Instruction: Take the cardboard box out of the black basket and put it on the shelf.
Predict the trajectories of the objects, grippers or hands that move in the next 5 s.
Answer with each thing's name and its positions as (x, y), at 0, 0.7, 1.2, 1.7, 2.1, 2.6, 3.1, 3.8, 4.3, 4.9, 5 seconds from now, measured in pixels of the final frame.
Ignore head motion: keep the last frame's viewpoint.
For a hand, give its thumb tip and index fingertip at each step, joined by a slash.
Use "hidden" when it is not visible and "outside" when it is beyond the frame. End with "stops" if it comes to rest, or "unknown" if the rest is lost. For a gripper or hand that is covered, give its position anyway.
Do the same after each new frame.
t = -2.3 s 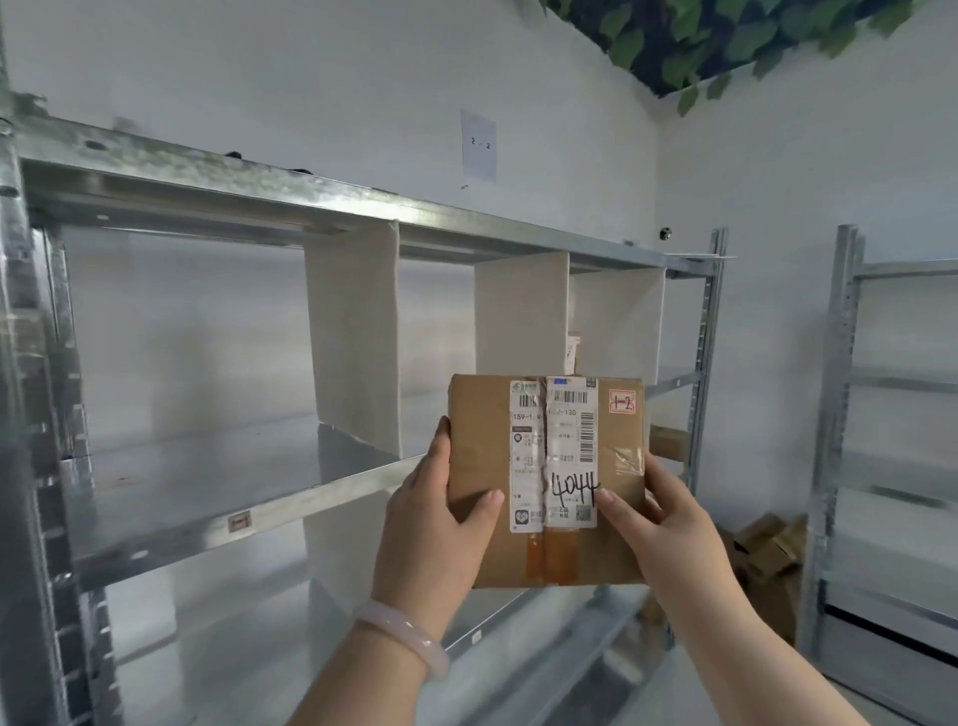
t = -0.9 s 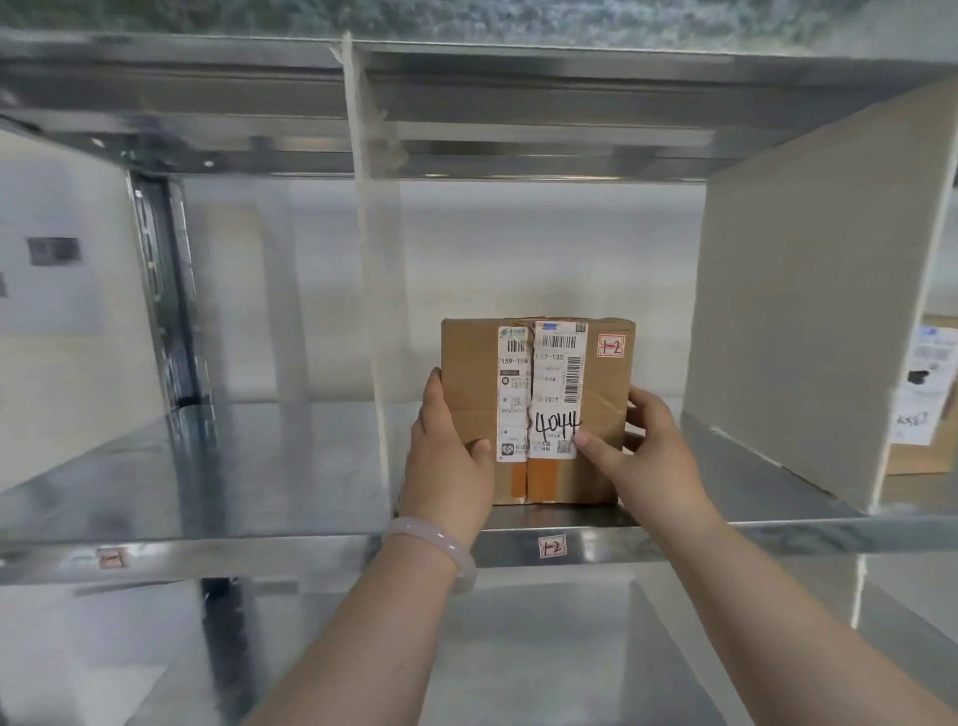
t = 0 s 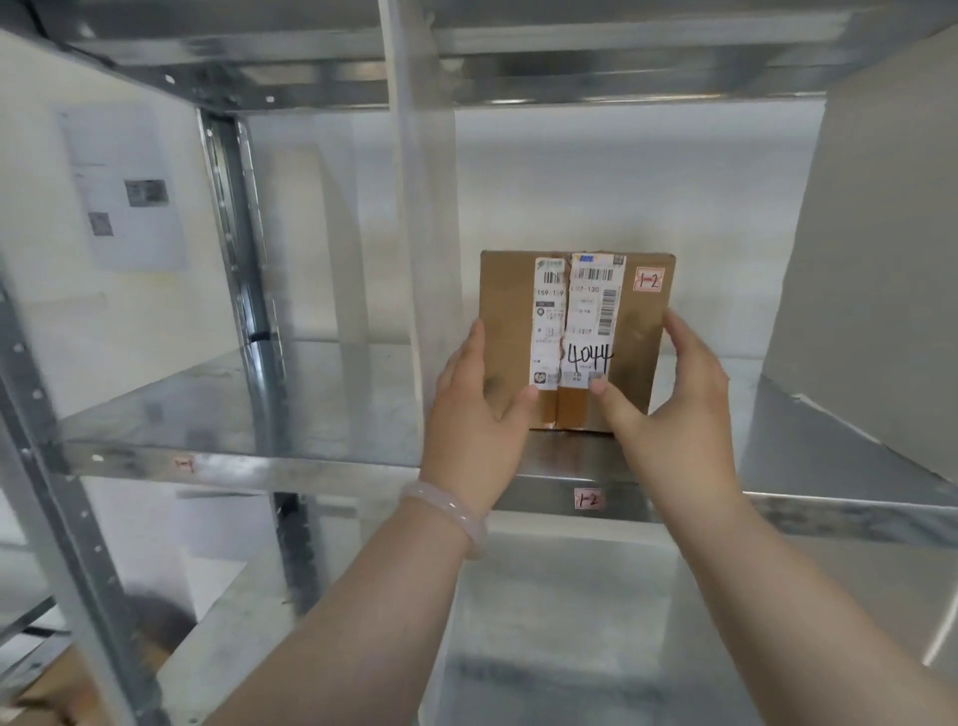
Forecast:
left hand: (532, 382)/(476, 312) (8, 626)/outside outside outside outside (33, 671)/(58, 649) outside outside outside/(76, 725) outside outside
right hand: (594, 380)/(665, 311) outside outside outside outside/(11, 569) (55, 692)/(100, 668) outside outside outside (1, 500)/(28, 476) outside

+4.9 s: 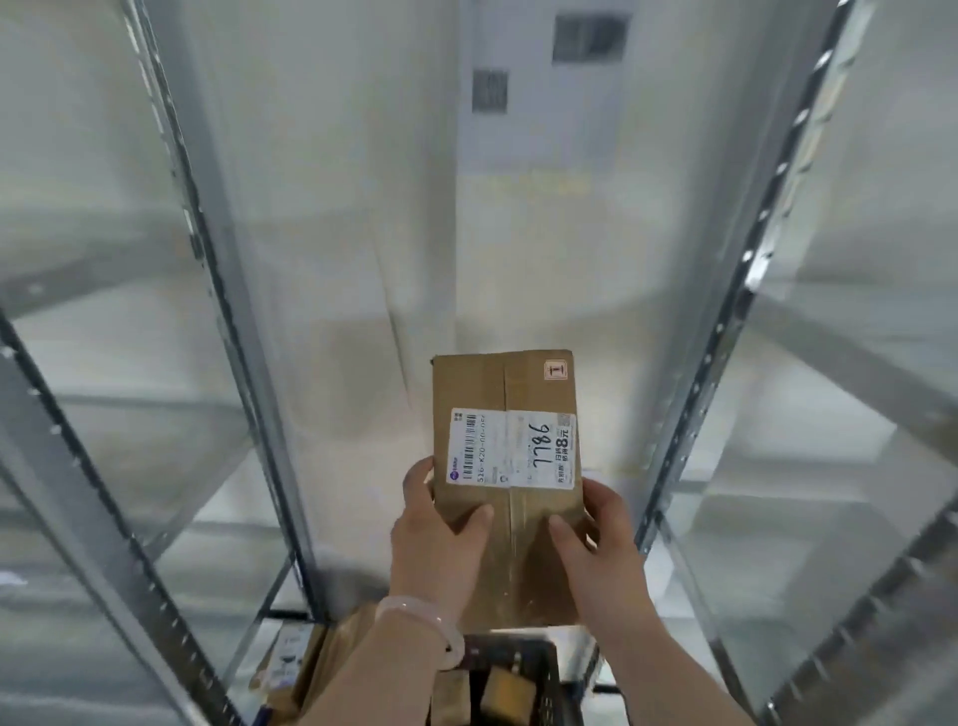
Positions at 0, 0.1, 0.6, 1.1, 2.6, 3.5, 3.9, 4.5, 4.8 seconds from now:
tall cardboard box with sideways label, marked 7786: (507, 486) (515, 464) (873, 595) hidden outside outside stops
left hand: (489, 505)/(441, 456) (495, 484)/(440, 422) (827, 692)/(682, 441) unknown
right hand: (553, 518)/(572, 480) (569, 497)/(595, 457) outside unknown

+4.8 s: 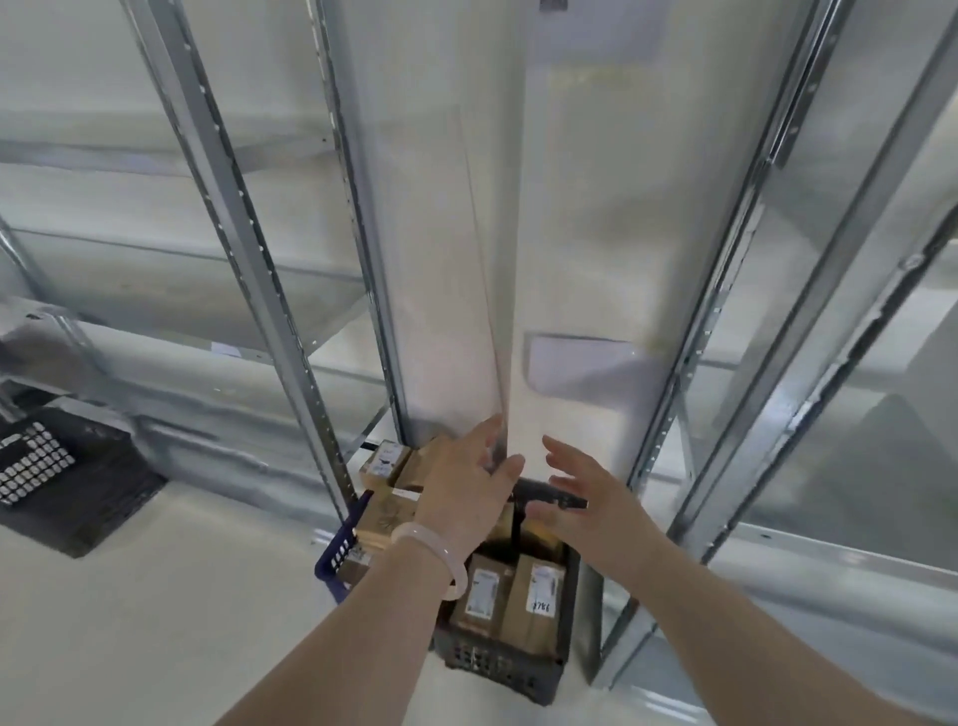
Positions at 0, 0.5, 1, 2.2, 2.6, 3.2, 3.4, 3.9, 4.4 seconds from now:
tall cardboard box with red-topped label, marked 7786: (533, 605) (533, 605) (533, 605) (526, 601) (525, 561) (517, 340) (502, 213) outside outside
left hand: (520, 457)/(519, 414) (514, 458)/(508, 435) (516, 500)/(514, 484) (513, 594)/(504, 579) (508, 548)/(502, 537) (499, 332)/(491, 307) (481, 207)/(462, 168) outside outside
right hand: (523, 505)/(539, 437) (542, 487)/(561, 455) (540, 535)/(552, 527) (531, 608)/(552, 618) (532, 563)/(552, 568) (540, 339)/(564, 336) (532, 212)/(536, 192) outside unknown

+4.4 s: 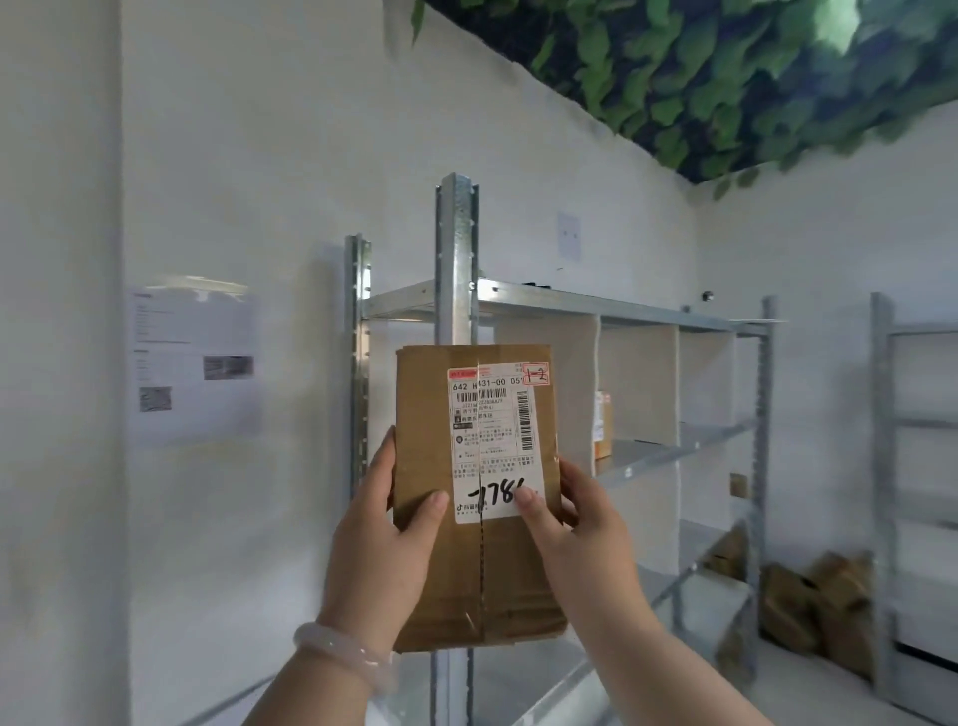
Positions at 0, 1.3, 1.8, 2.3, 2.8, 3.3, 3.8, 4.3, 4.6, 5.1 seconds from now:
tall cardboard box with red-topped label, marked 7786: (477, 495) (795, 463) (729, 417) (704, 401) (673, 409) (652, 407) (648, 405) (673, 401) (673, 401) hidden
left hand: (441, 487)/(396, 420) (768, 459)/(729, 423) (713, 415)/(688, 389) (690, 411)/(672, 381) (660, 421)/(646, 398) (636, 419)/(623, 398) (631, 418)/(614, 395) (647, 444)/(641, 423) (633, 504)/(621, 485) (616, 668)/(574, 662)
right hand: (518, 486)/(535, 452) (817, 460)/(829, 445) (746, 416)/(749, 404) (709, 406)/(707, 394) (669, 418)/(666, 406) (647, 414)/(643, 406) (646, 414)/(643, 403) (657, 447)/(653, 424) (653, 502)/(640, 482) (652, 672)/(613, 637)

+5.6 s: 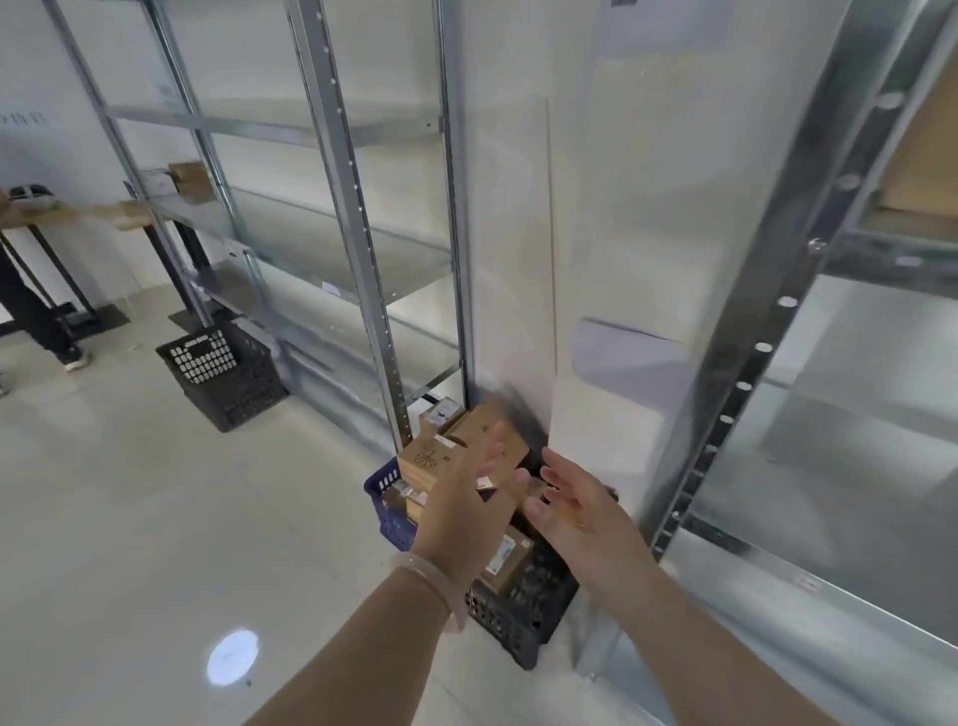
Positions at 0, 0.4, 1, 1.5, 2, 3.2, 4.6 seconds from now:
short cardboard box with white shipping label: (504, 557) (504, 557) (504, 557) (504, 557) (504, 557) (542, 377) hidden
left hand: (528, 469)/(507, 426) (519, 382)/(509, 361) (506, 370)/(507, 358) (510, 445)/(512, 437) (498, 537)/(498, 534) (525, 373)/(523, 352) outside
right hand: (520, 496)/(538, 447) (540, 386)/(556, 370) (540, 388)/(558, 386) (527, 459)/(545, 464) (516, 553)/(526, 555) (559, 382)/(571, 374) unknown

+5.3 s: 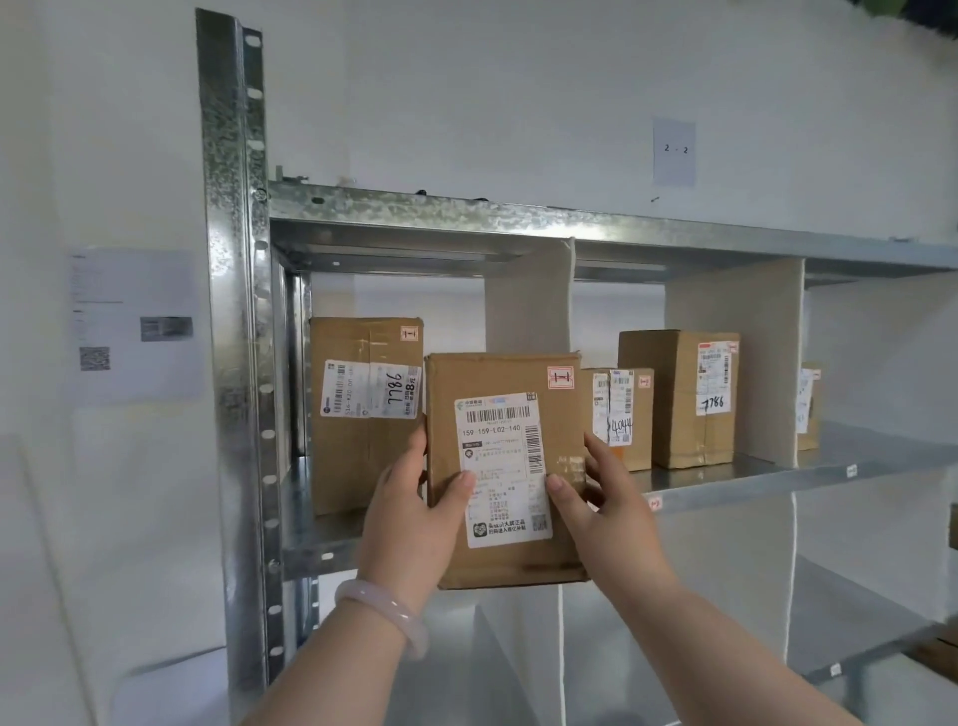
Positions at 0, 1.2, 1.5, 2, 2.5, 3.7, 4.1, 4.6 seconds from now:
short cardboard box with white shipping label: (506, 469) (495, 416) (494, 416) (512, 416) (512, 416) hidden hidden hidden
left hand: (469, 472)/(441, 414) (464, 453)/(429, 409) (465, 457)/(428, 409) (471, 462)/(432, 409) (426, 524)/(404, 475) outside outside outside
right hand: (552, 475)/(579, 424) (505, 447)/(531, 403) (506, 445)/(533, 401) (500, 472)/(536, 416) (445, 541)/(443, 479) outside outside outside

